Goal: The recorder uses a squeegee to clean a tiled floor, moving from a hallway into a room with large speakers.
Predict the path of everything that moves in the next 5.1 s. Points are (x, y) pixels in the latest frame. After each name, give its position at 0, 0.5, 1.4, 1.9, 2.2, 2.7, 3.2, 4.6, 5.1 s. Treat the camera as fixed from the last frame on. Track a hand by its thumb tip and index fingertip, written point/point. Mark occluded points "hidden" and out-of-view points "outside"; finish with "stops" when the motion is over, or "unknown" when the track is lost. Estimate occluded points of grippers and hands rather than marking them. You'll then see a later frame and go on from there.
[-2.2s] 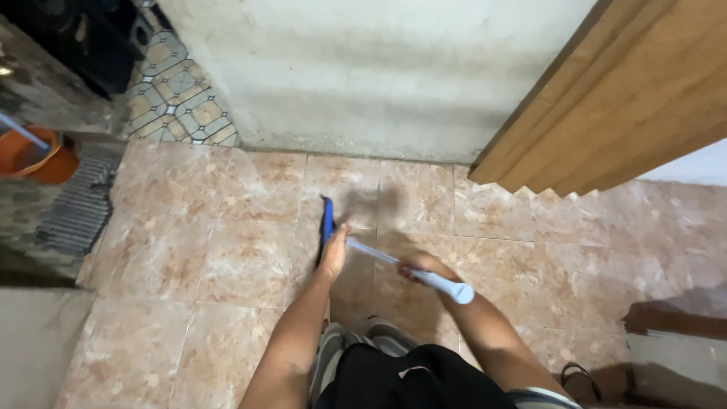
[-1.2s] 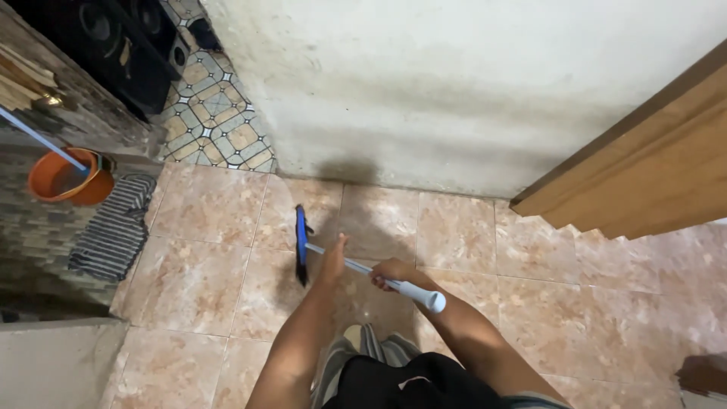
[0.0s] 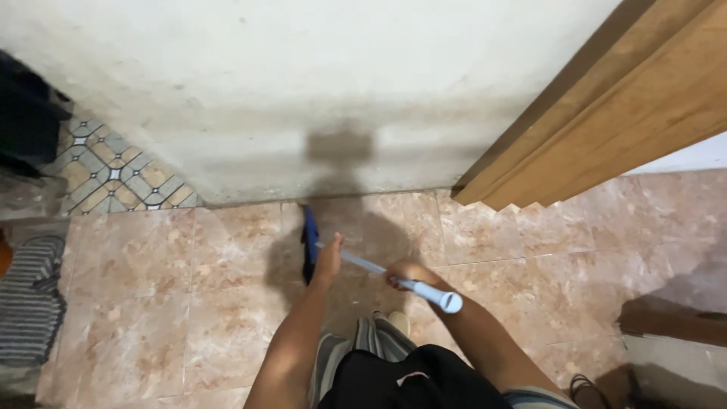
blue broom with black bristles and pale handle: (366, 265) (470, 257) (502, 282) (509, 286) (485, 280) (569, 298) (548, 325) outside outside
left hand: (337, 236)/(343, 237) (381, 221)/(386, 223) (443, 213)/(447, 219) (481, 216)/(480, 224) (507, 222)/(507, 231) (523, 229)/(522, 237) (554, 245)/(551, 255) (621, 368)/(603, 372) (605, 402)/(586, 406)
right hand: (387, 274)/(387, 280) (482, 274)/(485, 279) (518, 305)/(513, 306) (526, 315)/(520, 311) (505, 304)/(494, 301) (567, 315)/(567, 321) (569, 356)/(561, 354) outside outside

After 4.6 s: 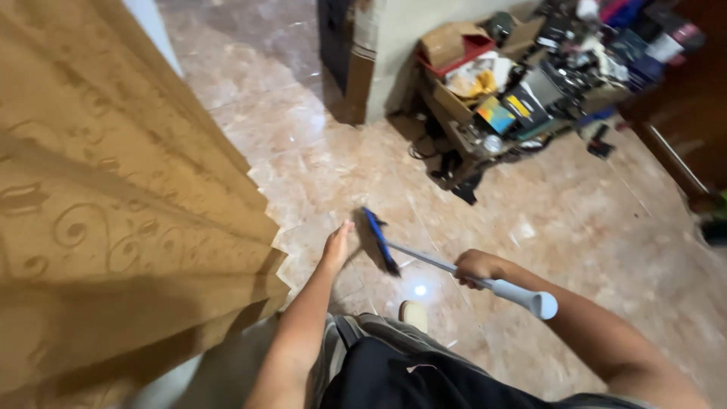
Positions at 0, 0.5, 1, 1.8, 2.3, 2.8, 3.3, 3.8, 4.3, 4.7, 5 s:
blue broom with black bristles and pale handle: (437, 264) (435, 290) (418, 257) (403, 272) (477, 278) (456, 264) (451, 250) (472, 263) (410, 211) (452, 217) (419, 215)
left hand: (346, 221)/(353, 224) (376, 235)/(384, 238) (376, 241)/(381, 246) (387, 247)/(394, 251) (402, 240)/(406, 243) (410, 220)/(415, 222) (417, 217)/(422, 221) (430, 216)/(435, 219) (405, 200)/(414, 204) (420, 187)/(429, 190) (402, 176)/(413, 177)
right hand: (455, 274)/(455, 276) (416, 293)/(416, 294) (440, 275)/(440, 281) (396, 279)/(396, 280) (492, 288)/(497, 295) (438, 267)/(439, 267) (471, 262)/(475, 268) (465, 252)/(466, 254) (420, 211)/(423, 214) (455, 213)/(453, 219) (411, 216)/(410, 215)

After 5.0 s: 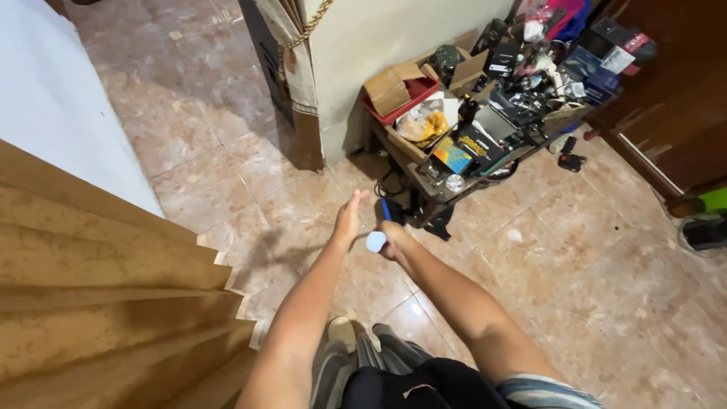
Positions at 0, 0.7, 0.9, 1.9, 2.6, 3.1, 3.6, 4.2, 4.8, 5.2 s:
blue broom with black bristles and pale handle: (382, 227) (385, 212) (393, 226) (354, 199) (309, 209) (361, 228) (298, 203) (338, 259) (291, 212) (285, 209)
left hand: (356, 192)/(368, 192) (338, 177)/(354, 174) (331, 169)/(347, 166) (282, 171)/(304, 162) (256, 197)/(274, 189) (253, 201)/(271, 194) (247, 205)/(266, 197) (247, 212)/(265, 203) (221, 220)/(238, 211) (215, 207)/(232, 198)
right hand: (373, 229)/(373, 228) (394, 202)/(393, 208) (396, 218)/(394, 224) (361, 186)/(365, 191) (309, 199)/(310, 200) (350, 224)/(351, 223) (314, 196)/(318, 196) (327, 236)/(325, 236) (305, 202)/(311, 202) (294, 204)/(295, 208)

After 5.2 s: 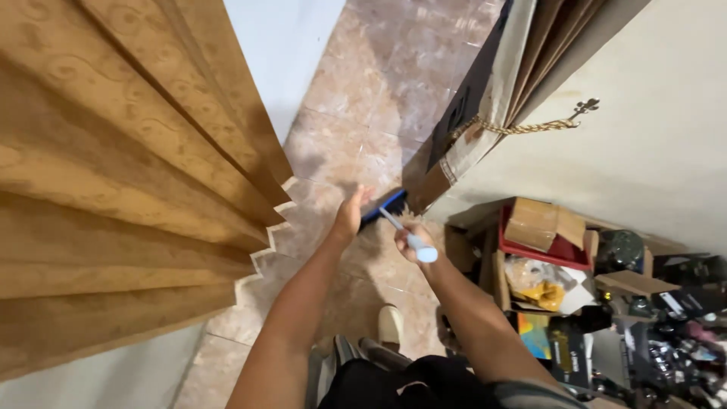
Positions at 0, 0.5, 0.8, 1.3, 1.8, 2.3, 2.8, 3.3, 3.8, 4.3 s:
blue broom with black bristles and pale handle: (396, 224) (407, 186) (391, 214) (346, 330) (352, 247) (322, 234) (278, 369) (288, 257) (278, 275) (265, 311)
left hand: (359, 187)/(373, 188) (366, 177)/(382, 173) (341, 188)/(356, 181) (285, 244)/(302, 229) (275, 237)/(292, 219) (240, 260)/(261, 237) (210, 308)/(231, 282) (226, 281)/(247, 259) (227, 273)/(246, 253) (225, 260)/(243, 242)
right hand: (405, 226)/(404, 230) (420, 191)/(422, 197) (411, 214)/(416, 218) (363, 327)/(366, 324) (371, 245)/(374, 244) (338, 238)/(344, 236) (294, 356)/(297, 350) (310, 258)/(317, 260) (293, 266)/(294, 264) (277, 305)/(283, 307)

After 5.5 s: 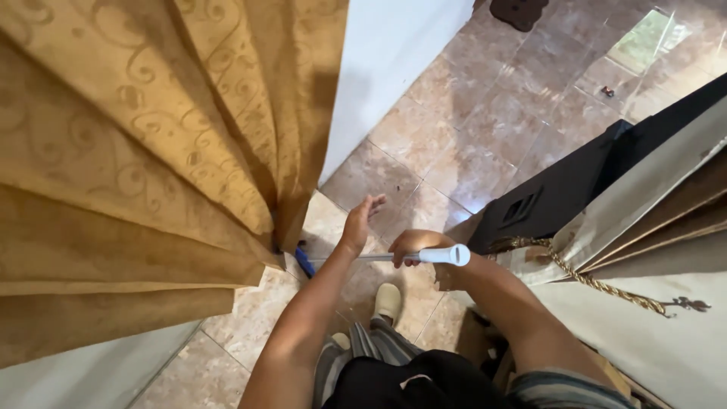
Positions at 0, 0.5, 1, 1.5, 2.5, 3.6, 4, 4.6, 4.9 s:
blue broom with black bristles and pale handle: (376, 258) (407, 228) (415, 214) (377, 256) (414, 221) (432, 208) (415, 242) (447, 221) (445, 239)
left hand: (367, 197)/(384, 197) (362, 199)/(378, 198) (361, 192)/(377, 191) (356, 193)/(373, 192) (367, 188)/(382, 188) (376, 189)/(391, 190) (384, 189)/(399, 190) (402, 193)/(416, 197) (403, 189)/(417, 192)
right hand: (398, 261)/(393, 257) (433, 237)/(435, 241) (436, 236)/(435, 232) (407, 261)/(400, 256) (429, 236)/(431, 237) (442, 223)/(440, 219) (447, 252)/(439, 244) (464, 247)/(463, 245) (474, 252)/(470, 249)

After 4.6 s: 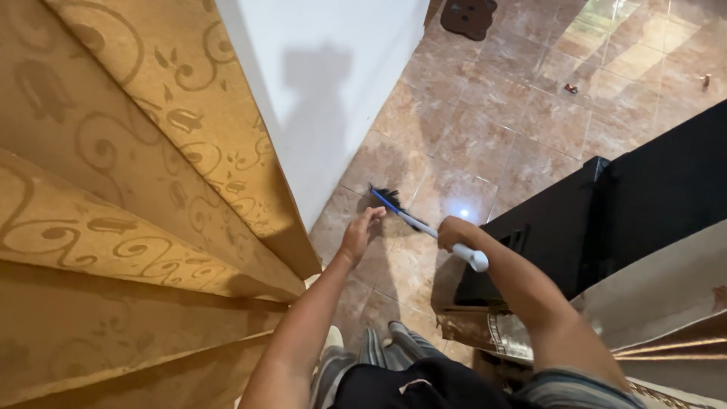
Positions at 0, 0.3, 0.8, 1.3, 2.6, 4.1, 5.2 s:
blue broom with black bristles and pale handle: (423, 226) (421, 245) (434, 221) (433, 248) (485, 284) (474, 287) (502, 282)
left hand: (369, 209)/(384, 210) (369, 205)/(385, 205) (380, 197)/(396, 197) (403, 201)/(417, 204) (489, 199)/(500, 207) (462, 252)/(475, 258) (451, 253)/(462, 259)
right hand: (443, 249)/(442, 247) (452, 253)/(448, 250) (447, 241)/(450, 238) (445, 233)/(447, 236) (496, 257)/(496, 259) (492, 274)/(488, 276) (505, 300)/(502, 306)

